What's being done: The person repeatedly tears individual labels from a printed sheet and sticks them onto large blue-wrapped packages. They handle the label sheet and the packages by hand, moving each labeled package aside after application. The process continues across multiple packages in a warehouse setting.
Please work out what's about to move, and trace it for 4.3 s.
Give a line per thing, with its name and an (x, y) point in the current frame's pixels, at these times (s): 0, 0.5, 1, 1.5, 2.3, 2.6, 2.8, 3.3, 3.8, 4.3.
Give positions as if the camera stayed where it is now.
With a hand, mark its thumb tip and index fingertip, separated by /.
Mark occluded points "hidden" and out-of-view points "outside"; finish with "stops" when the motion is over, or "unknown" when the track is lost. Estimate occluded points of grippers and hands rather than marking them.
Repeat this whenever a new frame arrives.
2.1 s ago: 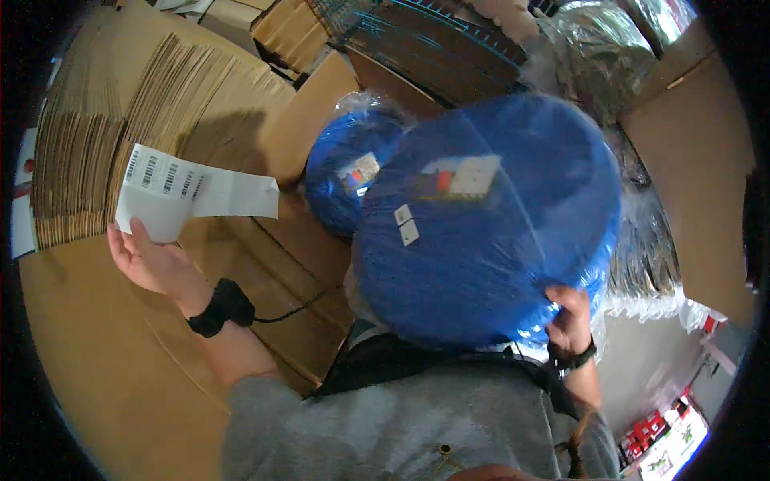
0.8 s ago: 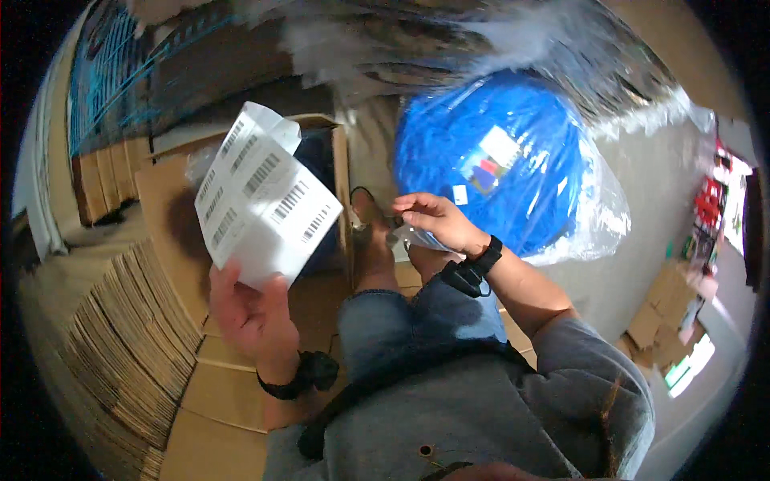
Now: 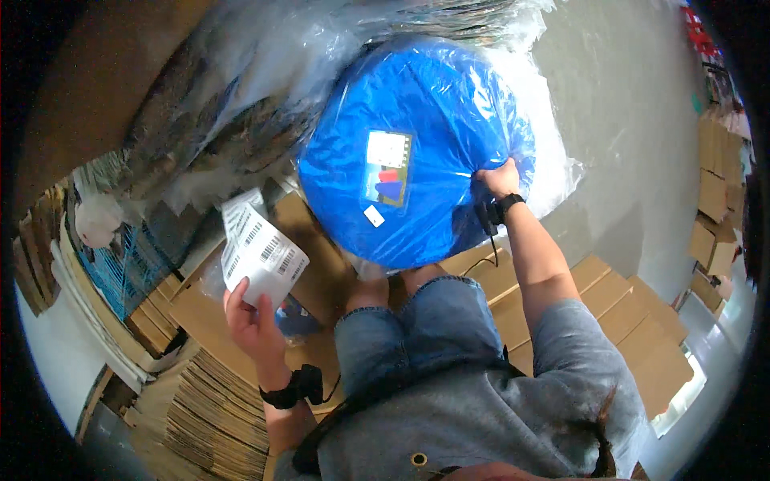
white barcode label sheet: (262, 250) (253, 257) (261, 246) (242, 248) (245, 240) (244, 237) (253, 236) (271, 229) (256, 230) (271, 242)
round blue wrapped package: (411, 156) (399, 164) (400, 162) (377, 169) (428, 152) (404, 158) stops
left hand: (262, 299)/(244, 282) (251, 293)/(235, 278) (253, 275)/(237, 258) (238, 275)/(221, 258) (246, 272)/(229, 251) (248, 268)/(227, 244) (258, 269)/(236, 241) (269, 260)/(272, 255) stops
right hand: (482, 172)/(503, 162) (498, 153)/(511, 141) (506, 157)/(527, 135) (413, 188)/(410, 164) (527, 160)/(549, 153) (302, 219)/(304, 198) (258, 224)/(255, 216) (279, 226)/(284, 204) (274, 256)/(267, 249) (278, 236)/(282, 234)

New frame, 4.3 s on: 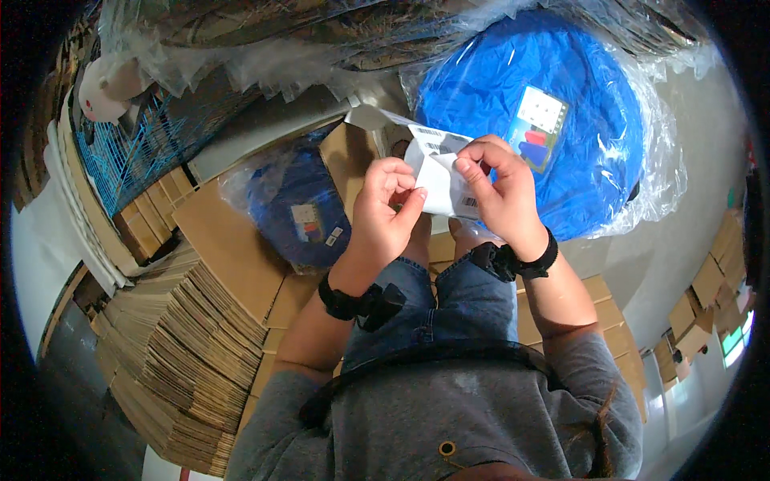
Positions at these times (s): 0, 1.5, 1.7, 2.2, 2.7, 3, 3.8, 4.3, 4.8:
white barcode label sheet: (436, 166) (422, 145) (405, 152) (389, 154) (374, 156) (378, 157) (382, 161) (390, 161) (423, 170)
small white barcode sticker: (450, 167) (436, 169) (492, 125) (503, 159) (503, 156) (497, 153) (497, 153) (497, 153) (485, 155)
right hand: (461, 164)/(464, 163) (453, 168)/(458, 167) (507, 124)/(510, 125) (509, 151)/(513, 152) (510, 150)/(513, 149) (511, 147)/(518, 134) (477, 185)/(487, 144) (574, 175)/(605, 159) (596, 176)/(620, 179)

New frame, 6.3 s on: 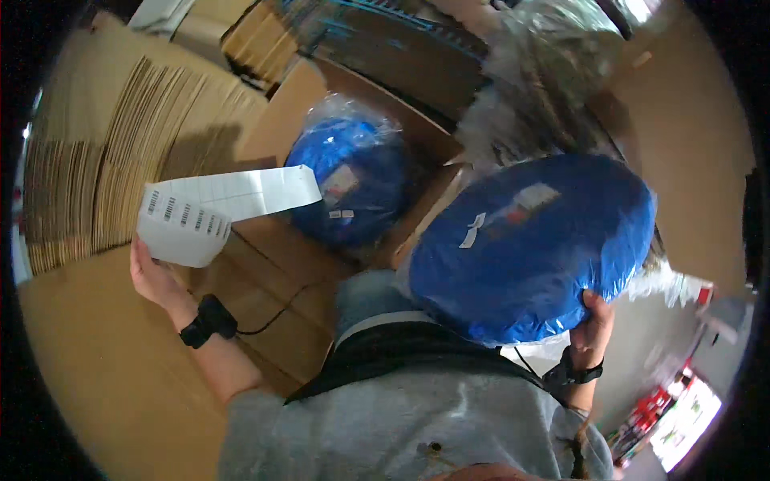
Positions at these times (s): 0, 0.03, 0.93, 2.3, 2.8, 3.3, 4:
white barcode label sheet: (190, 216) (182, 219) (180, 225) (419, 143) (545, 192) (558, 230) (547, 214)
round blue wrapped package: (532, 247) (527, 240) (329, 176) (369, 179) stops
small white barcode sticker: (478, 221) (466, 211) (301, 203) hidden hidden hidden (458, 195)
left hand: (140, 241)/(140, 230) (137, 241)/(137, 230) (157, 260)/(152, 252) (395, 141)/(390, 116) (531, 203)/(533, 187) (547, 238)/(553, 204) (534, 222)/(533, 223)
right hand: (590, 292)/(593, 264) (589, 286)/(591, 256) (361, 161)/(354, 162) (506, 289)/(514, 281) (529, 324)/(543, 319) (567, 231)/(556, 224) (560, 229)/(569, 222)

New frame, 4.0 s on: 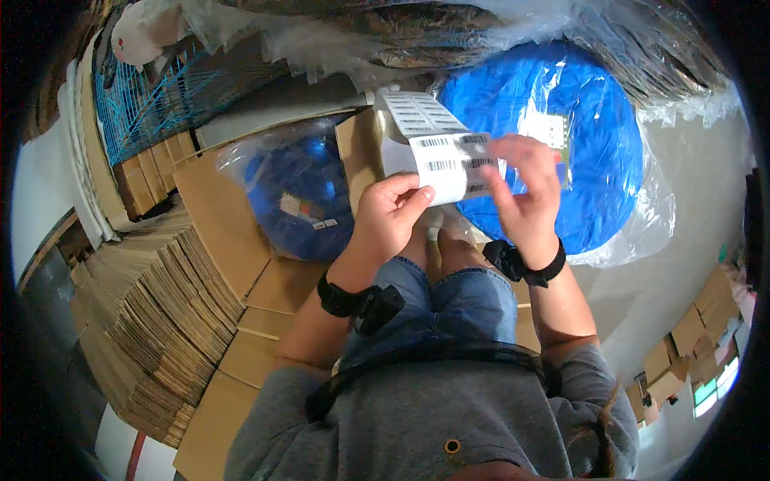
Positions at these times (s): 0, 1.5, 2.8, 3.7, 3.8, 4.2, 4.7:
white barcode label sheet: (448, 159) (448, 207) (406, 154) (394, 157) stops
small white barcode sticker: hidden (457, 204) (506, 132) (508, 144) (508, 145) hidden hidden
left hand: (431, 190)/(437, 183) (426, 199)/(439, 202) (403, 193)/(399, 178) (386, 195)/(385, 181) stops
right hand: (488, 172)/(495, 151) (470, 221)/(462, 213) (515, 134)/(512, 137) (511, 143)/(515, 145) (512, 144)/(516, 145) (519, 140)/(527, 138) (508, 167)/(519, 139)

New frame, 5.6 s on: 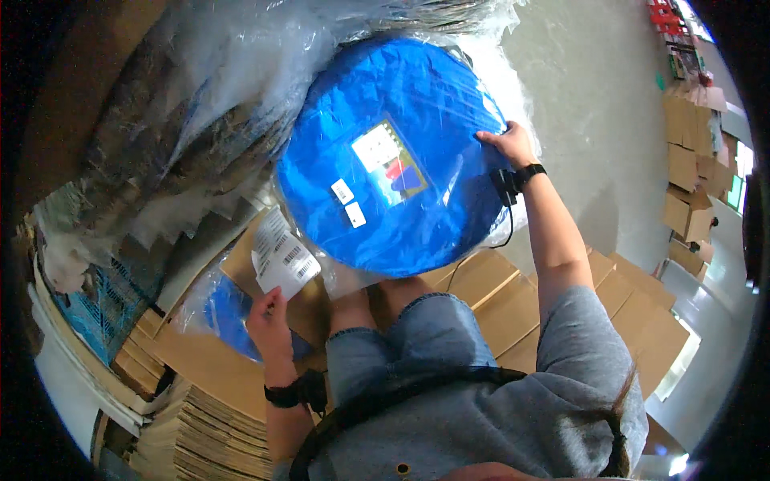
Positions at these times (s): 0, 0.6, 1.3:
white barcode label sheet: (283, 256) (260, 296) (271, 460)
round blue wrapped package: (392, 159) (409, 161) (383, 219)
small white barcode sticker: (342, 191) (345, 177) (288, 253)
left hand: (281, 297)/(277, 291) (254, 347)/(249, 336) outside
right hand: (479, 136)/(497, 128) (491, 174)/(474, 167) (527, 223)/(468, 160)

